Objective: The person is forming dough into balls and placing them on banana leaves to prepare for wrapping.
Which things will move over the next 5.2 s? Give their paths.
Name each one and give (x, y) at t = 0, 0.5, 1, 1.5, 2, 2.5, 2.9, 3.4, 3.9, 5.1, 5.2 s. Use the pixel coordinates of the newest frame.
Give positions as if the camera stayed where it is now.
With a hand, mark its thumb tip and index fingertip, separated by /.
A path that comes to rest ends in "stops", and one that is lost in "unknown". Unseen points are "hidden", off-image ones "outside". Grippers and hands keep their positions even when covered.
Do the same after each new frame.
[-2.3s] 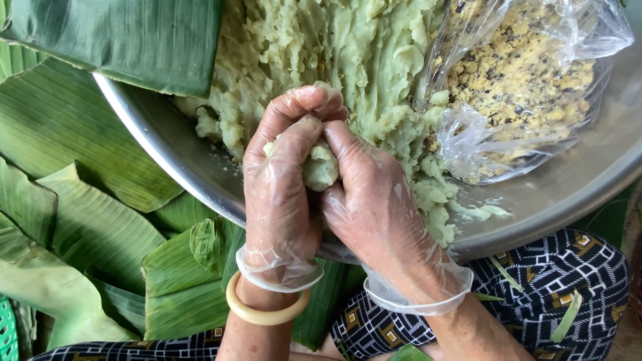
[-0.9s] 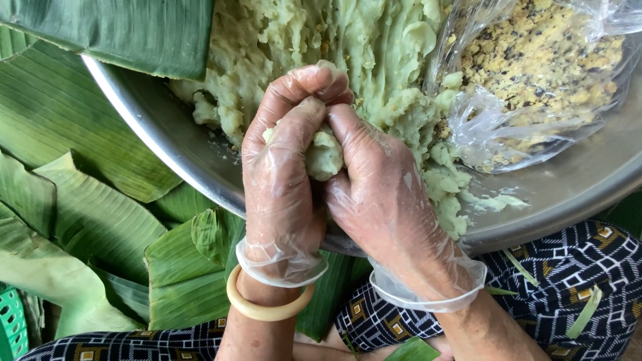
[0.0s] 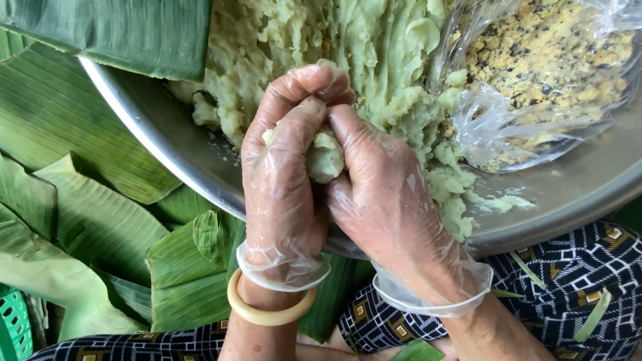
pale green dough ball: (323, 155) (323, 156) (325, 155) (325, 153) (317, 141) (315, 139) (333, 145) (348, 143) (332, 137) (341, 149) (330, 142)
left hand: (314, 112)/(325, 81) (315, 110)/(326, 79) (318, 111)/(329, 81) (322, 107)/(332, 79) (301, 138)/(293, 65) (303, 115)/(305, 51) (305, 114)/(302, 58) (320, 100)/(331, 59) (279, 85)/(298, 58) (313, 94)/(347, 69) (322, 101)/(330, 72)
right hand: (328, 168)/(318, 136) (331, 172)/(318, 136) (328, 169)/(318, 134) (334, 166)/(323, 136) (323, 162)/(309, 101) (324, 171)/(317, 100) (356, 172)/(347, 75) (412, 161)/(405, 100) (432, 161)/(408, 95) (356, 155)/(327, 152) (350, 141)/(333, 151)

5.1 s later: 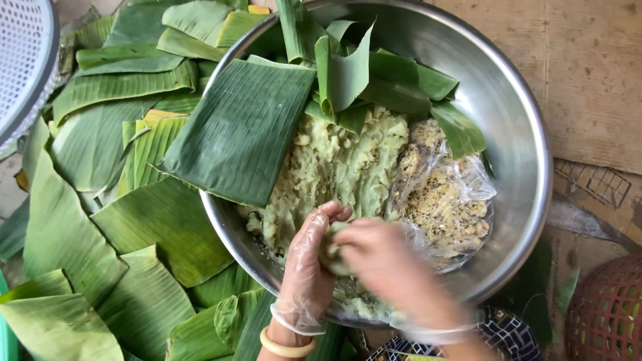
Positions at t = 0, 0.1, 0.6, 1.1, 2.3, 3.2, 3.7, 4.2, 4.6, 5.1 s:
pale green dough ball: (335, 249) (328, 244) (326, 240) (330, 245) (344, 242) (385, 236) (366, 236) (346, 245) (343, 250) (340, 251)
dark green banana leaf piece: (326, 341) (326, 341) (326, 341) (326, 341) (326, 341) (326, 341) (325, 335) (338, 325) (369, 338) (355, 339)
left hand: (324, 220)/(340, 207) (325, 221)/(330, 206) (321, 223)/(324, 196) (320, 223)/(324, 195) (331, 217)/(352, 216) (297, 331)/(265, 290) (283, 341)/(280, 324) (306, 332)/(309, 319) (341, 343)/(339, 342) (296, 336)/(309, 346)
right hand: (343, 253)/(326, 250) (339, 244)/(329, 249) (326, 245)/(314, 226) (334, 247)/(316, 222) (343, 238)/(333, 223) (408, 238)/(375, 195) (366, 237)/(356, 215) (347, 240)/(343, 230) (340, 247)/(334, 236) (338, 251)/(328, 235)

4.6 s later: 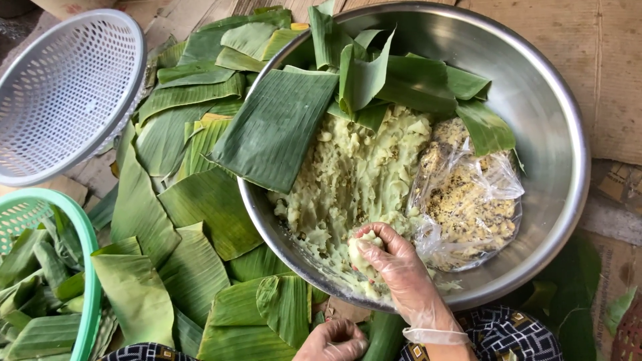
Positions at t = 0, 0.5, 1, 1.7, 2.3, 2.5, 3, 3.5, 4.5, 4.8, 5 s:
pale green dough ball: (365, 251) (362, 252) (361, 252) (359, 253) (358, 256) (358, 256) (357, 255) (356, 255) stops
left hand: (361, 346)/(359, 345) (319, 333)/(331, 345) outside (365, 354)/(362, 317) outside/(372, 334) outside/(368, 347) outside/(372, 339) outside/(368, 334) outside/(369, 340) outside/(368, 343) outside/(369, 345)
right hand: (362, 248)/(357, 237) (361, 252)/(352, 235) (359, 255)/(351, 237) (356, 257)/(347, 239) (354, 262)/(347, 243) (354, 262)/(347, 243) (354, 261)/(346, 242) (351, 260)/(344, 246) (348, 264)/(341, 249) stops

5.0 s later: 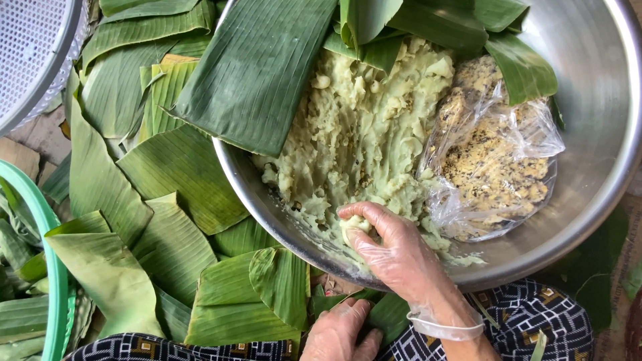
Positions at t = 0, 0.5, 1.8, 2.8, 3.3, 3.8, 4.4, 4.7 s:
dark green banana leaf piece: (387, 315) (390, 319) (392, 322) stops

